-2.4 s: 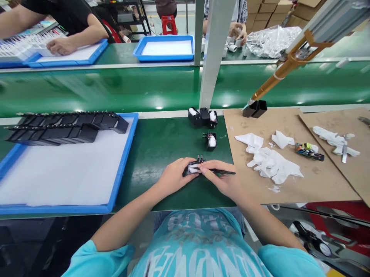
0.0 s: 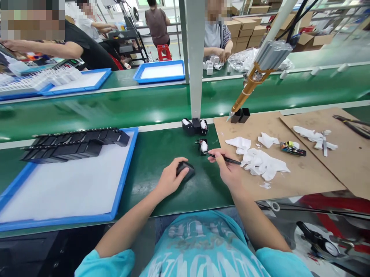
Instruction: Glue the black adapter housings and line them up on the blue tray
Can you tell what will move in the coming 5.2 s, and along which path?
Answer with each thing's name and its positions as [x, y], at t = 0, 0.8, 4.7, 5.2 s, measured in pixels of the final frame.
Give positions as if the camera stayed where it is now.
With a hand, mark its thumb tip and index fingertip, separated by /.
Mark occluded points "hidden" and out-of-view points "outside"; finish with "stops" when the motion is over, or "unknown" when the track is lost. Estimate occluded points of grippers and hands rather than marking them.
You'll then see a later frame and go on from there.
black adapter housing: [185, 171] [155, 153] hidden hidden
black tweezers: [224, 158] hidden [217, 153] [217, 153]
left hand: [186, 167]/[188, 162] [148, 148]/[156, 146] [144, 133]/[143, 120] [167, 128]/[170, 123]
right hand: [216, 154]/[210, 154] [211, 156]/[212, 145] unknown

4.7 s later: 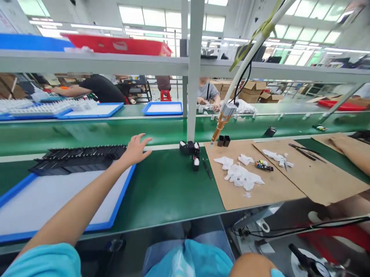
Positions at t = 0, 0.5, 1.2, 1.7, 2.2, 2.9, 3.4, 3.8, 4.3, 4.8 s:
black adapter housing: [183, 147] [183, 147] [182, 145] [167, 181] [169, 194] [165, 197] [164, 198] [166, 194] [167, 194] [171, 192]
gold glue dispenser: [221, 125] [221, 125] [221, 125] [218, 125] [220, 139] [213, 148] [191, 149] [189, 146] [192, 147] [188, 148]
left hand: [150, 149]/[150, 140] [167, 148]/[170, 144] [183, 150]/[183, 144] [165, 186]/[162, 181] [170, 205]/[176, 180] [170, 205]/[168, 186] [169, 203]/[164, 194] [173, 199]/[167, 190] [173, 199]/[167, 189] [179, 197]/[174, 187]

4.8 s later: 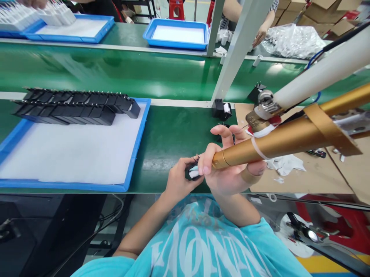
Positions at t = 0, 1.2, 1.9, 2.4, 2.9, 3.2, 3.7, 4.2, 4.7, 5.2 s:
black adapter housing: [193, 171] [184, 155] [183, 156] [186, 158] [182, 156] [182, 156] [183, 158] [186, 161] stops
black adapter housing: [256, 93] [256, 93] [206, 93] [197, 93] [195, 114] stops
black tweezers: [236, 143] [236, 143] [236, 143] [236, 143] [236, 143] [236, 140] [229, 159] [209, 175] stops
gold glue dispenser: hidden [315, 94] [279, 72] stops
left hand: [201, 174]/[195, 163] [190, 158]/[182, 150] [187, 160]/[182, 151] [188, 161]/[187, 152] [186, 159]/[182, 150] [187, 159]/[182, 148] [190, 162]/[186, 150] [192, 165]/[190, 152] [192, 168]/[193, 154] [192, 169]/[194, 154]
right hand: [264, 164]/[232, 132] [266, 126]/[288, 109] [194, 93]/[191, 89] [192, 98]/[195, 92] [212, 113]/[207, 113] [234, 141]/[236, 141] [233, 160]/[227, 154] [208, 180]/[199, 170] [202, 175]/[194, 170] [202, 174]/[193, 172]

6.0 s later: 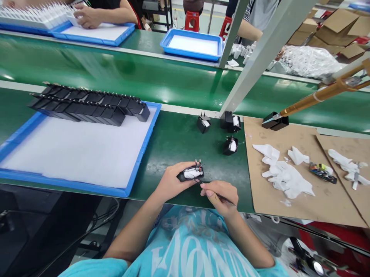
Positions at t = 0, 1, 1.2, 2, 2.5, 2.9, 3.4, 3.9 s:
black adapter housing: [192, 172] [193, 173] [193, 173] [190, 170] [198, 170] [206, 176] [208, 183] [206, 177]
black tweezers: [216, 193] [216, 193] [215, 193] [219, 186] [251, 182] [251, 178] [248, 178] [247, 178]
left hand: [198, 180]/[198, 164] [197, 180]/[199, 164] [196, 180]/[199, 165] [194, 175]/[194, 160] [197, 163]/[199, 153] [195, 167]/[201, 155] [196, 169]/[199, 161] [194, 171]/[197, 162]
right hand: [207, 191]/[201, 187] [206, 191]/[200, 189] [205, 189]/[199, 187] [215, 190]/[210, 187] [246, 182]/[243, 176] [245, 177]/[242, 172] [243, 178]/[240, 172] [243, 178]/[239, 173]

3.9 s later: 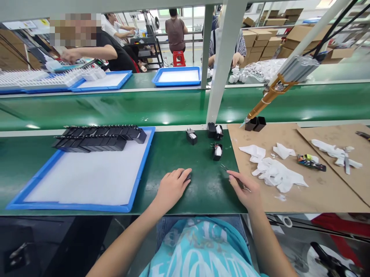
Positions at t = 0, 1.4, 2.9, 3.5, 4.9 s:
black adapter housing: [186, 178] [116, 140] [122, 145] stops
black adapter housing: [191, 136] [191, 136] [175, 185] [178, 187] [180, 183]
black tweezers: [236, 178] [223, 171] hidden hidden hidden
gold glue dispenser: [267, 99] [267, 99] [237, 149] [224, 154] [220, 153]
left hand: [188, 179]/[190, 171] [128, 140]/[119, 128] [171, 181]/[173, 177] [184, 188]/[181, 177] [186, 184]/[185, 172]
right hand: [231, 178]/[227, 174] [260, 123]/[279, 111] [220, 158]/[214, 140] [215, 163]/[206, 147] [227, 166]/[208, 149]

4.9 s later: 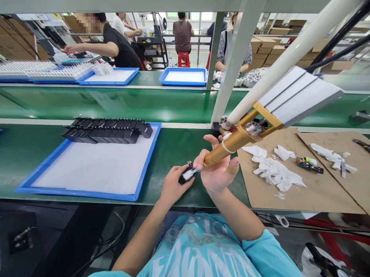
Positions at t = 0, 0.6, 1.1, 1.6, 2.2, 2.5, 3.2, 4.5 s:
black adapter housing: [187, 175] [187, 170] [187, 173] [190, 173] [181, 165] [148, 142] [139, 136] [139, 136]
black adapter housing: [216, 129] [216, 129] [216, 129] [216, 129] [216, 129] [216, 129] [216, 129] [181, 168]
gold glue dispenser: [236, 141] [249, 139] [250, 139] [251, 139] [252, 139] [254, 139] [252, 141] [251, 142]
left hand: [191, 178]/[190, 167] [184, 169]/[191, 162] [189, 173]/[192, 165] [190, 174]/[191, 169] [175, 164]/[176, 155] [151, 146]/[146, 135] [205, 134]/[204, 122] [184, 172]/[184, 162]
right hand: [238, 156]/[219, 141] [249, 151]/[233, 139] [249, 151]/[234, 141] [248, 150]/[235, 139] [248, 150]/[237, 141] [250, 154]/[238, 141] [251, 155]/[237, 145] [244, 155]/[238, 145]

